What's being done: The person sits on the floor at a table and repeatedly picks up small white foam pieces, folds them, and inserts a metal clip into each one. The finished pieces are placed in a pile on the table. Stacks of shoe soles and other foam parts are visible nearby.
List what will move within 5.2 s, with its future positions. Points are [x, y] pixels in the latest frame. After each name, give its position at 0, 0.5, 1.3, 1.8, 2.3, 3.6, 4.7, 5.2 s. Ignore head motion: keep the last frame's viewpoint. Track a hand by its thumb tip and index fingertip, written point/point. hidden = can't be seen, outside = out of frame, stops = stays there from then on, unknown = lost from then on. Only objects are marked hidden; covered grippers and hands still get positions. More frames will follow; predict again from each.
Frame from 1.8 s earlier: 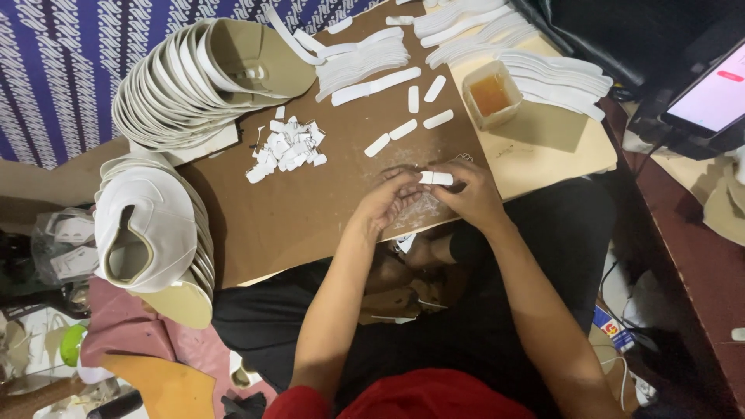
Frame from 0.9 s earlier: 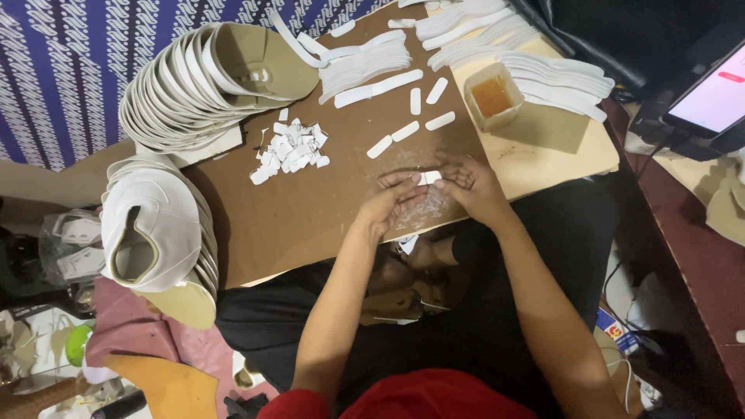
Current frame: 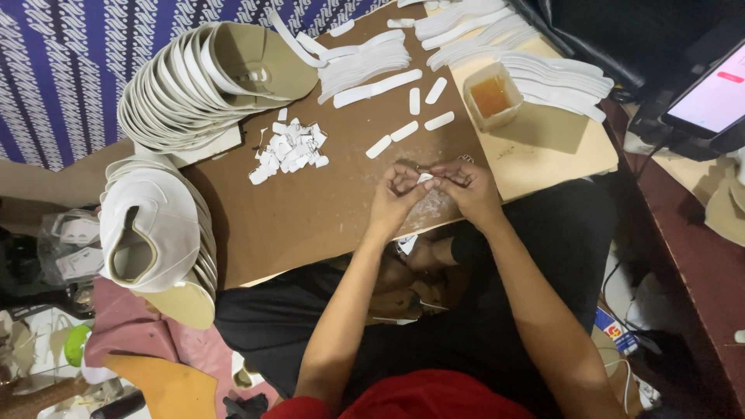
small white foam strip: [425, 178] [425, 181] [424, 195] [424, 184] [416, 190] [425, 188] [412, 206] [413, 212]
left hand: [435, 185]/[418, 174] [431, 186]/[424, 180] [427, 188]/[422, 187] [426, 184]/[421, 181] [401, 182]/[408, 185] [394, 186]/[385, 186] [412, 215]/[412, 192] [408, 217]/[410, 200]
right hand: [429, 179]/[433, 166] [430, 186]/[433, 176] [429, 196]/[430, 183] [424, 184]/[427, 182] [420, 185]/[424, 184] [429, 188]/[435, 186] [419, 208]/[421, 207] [417, 211]/[419, 211]

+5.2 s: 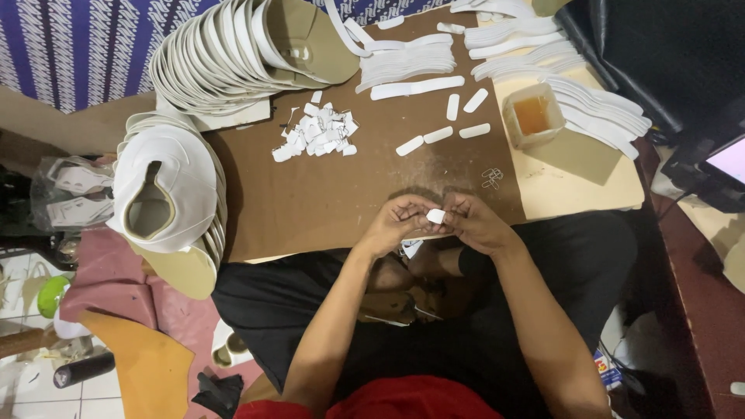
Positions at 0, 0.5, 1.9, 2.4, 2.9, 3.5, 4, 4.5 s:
small white foam strip: [435, 216] [434, 223] [431, 229] [426, 233] [426, 229] [416, 217] [414, 214] [408, 207]
left hand: [431, 221]/[436, 204] [430, 218]/[438, 210] [429, 233]/[434, 220] [422, 246]/[428, 225] [416, 227]/[424, 223] [427, 230]/[419, 213] [422, 221]/[417, 211] [413, 210]/[412, 205]
right hand: [440, 216]/[441, 217] [439, 223]/[441, 221] [433, 228]/[438, 225] [431, 228]/[433, 228] [430, 225]/[431, 220] [423, 214]/[425, 210] [422, 216]/[424, 213] [419, 207]/[419, 205]

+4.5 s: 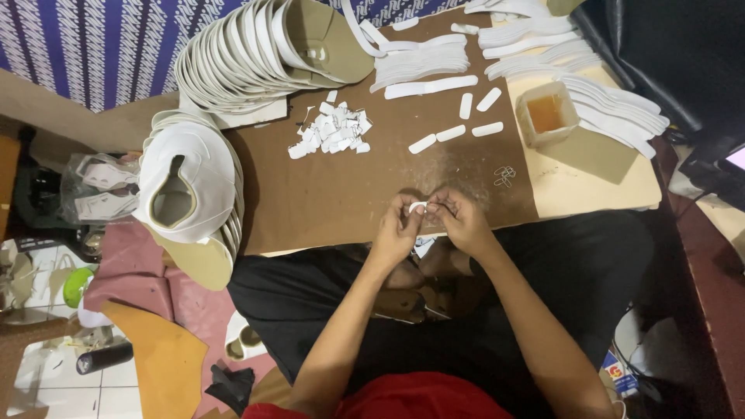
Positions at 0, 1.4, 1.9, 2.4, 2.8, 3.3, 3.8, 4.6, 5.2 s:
small white foam strip: [418, 206] [424, 199] [437, 190] [435, 190] [432, 199] [426, 196] hidden hidden hidden
small white foam strip: [423, 143] [423, 143] [423, 143] [423, 143] [423, 143] [423, 143] [423, 143] [424, 144] [458, 163]
left hand: [423, 209]/[422, 204] [427, 198]/[423, 195] [447, 197]/[440, 189] [441, 193]/[437, 190] [442, 206]/[436, 203] [419, 186]/[419, 202] [339, 153]/[343, 148] [423, 150]/[421, 143] [463, 162]/[460, 163]
right hand: [429, 206]/[429, 204] [426, 205]/[433, 189] [443, 193]/[451, 182] [446, 189]/[448, 182] [440, 194]/[441, 190] [423, 200]/[431, 186] [412, 185]/[423, 173] [487, 170]/[486, 188] [451, 175]/[467, 158]

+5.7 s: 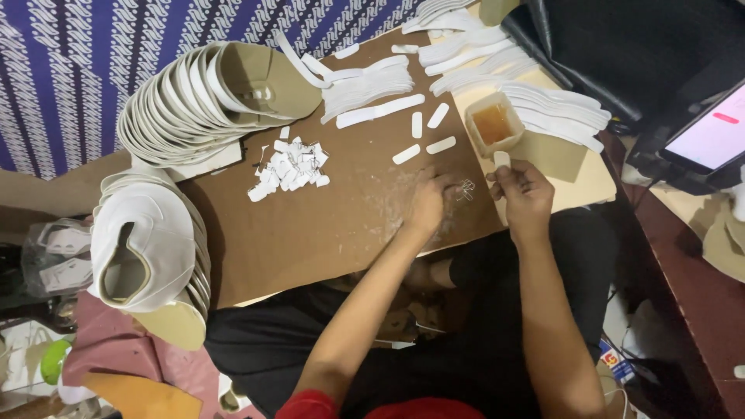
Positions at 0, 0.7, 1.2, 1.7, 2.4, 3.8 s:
small white foam strip: [502, 163] [462, 185] [449, 193] [444, 197] [436, 205] [424, 205]
small metal clip: hidden [434, 173] [428, 190] [427, 196] [420, 206] [417, 206]
left hand: [463, 185]/[460, 182] [434, 179]/[433, 173] [430, 189]/[434, 182] [432, 194]/[430, 184] [422, 201]/[420, 202] [416, 208]/[418, 198]
right hand: [500, 166]/[500, 168] [464, 179]/[468, 175] [435, 190]/[444, 181] [431, 195]/[433, 189] [420, 214]/[420, 196] [420, 218]/[420, 191]

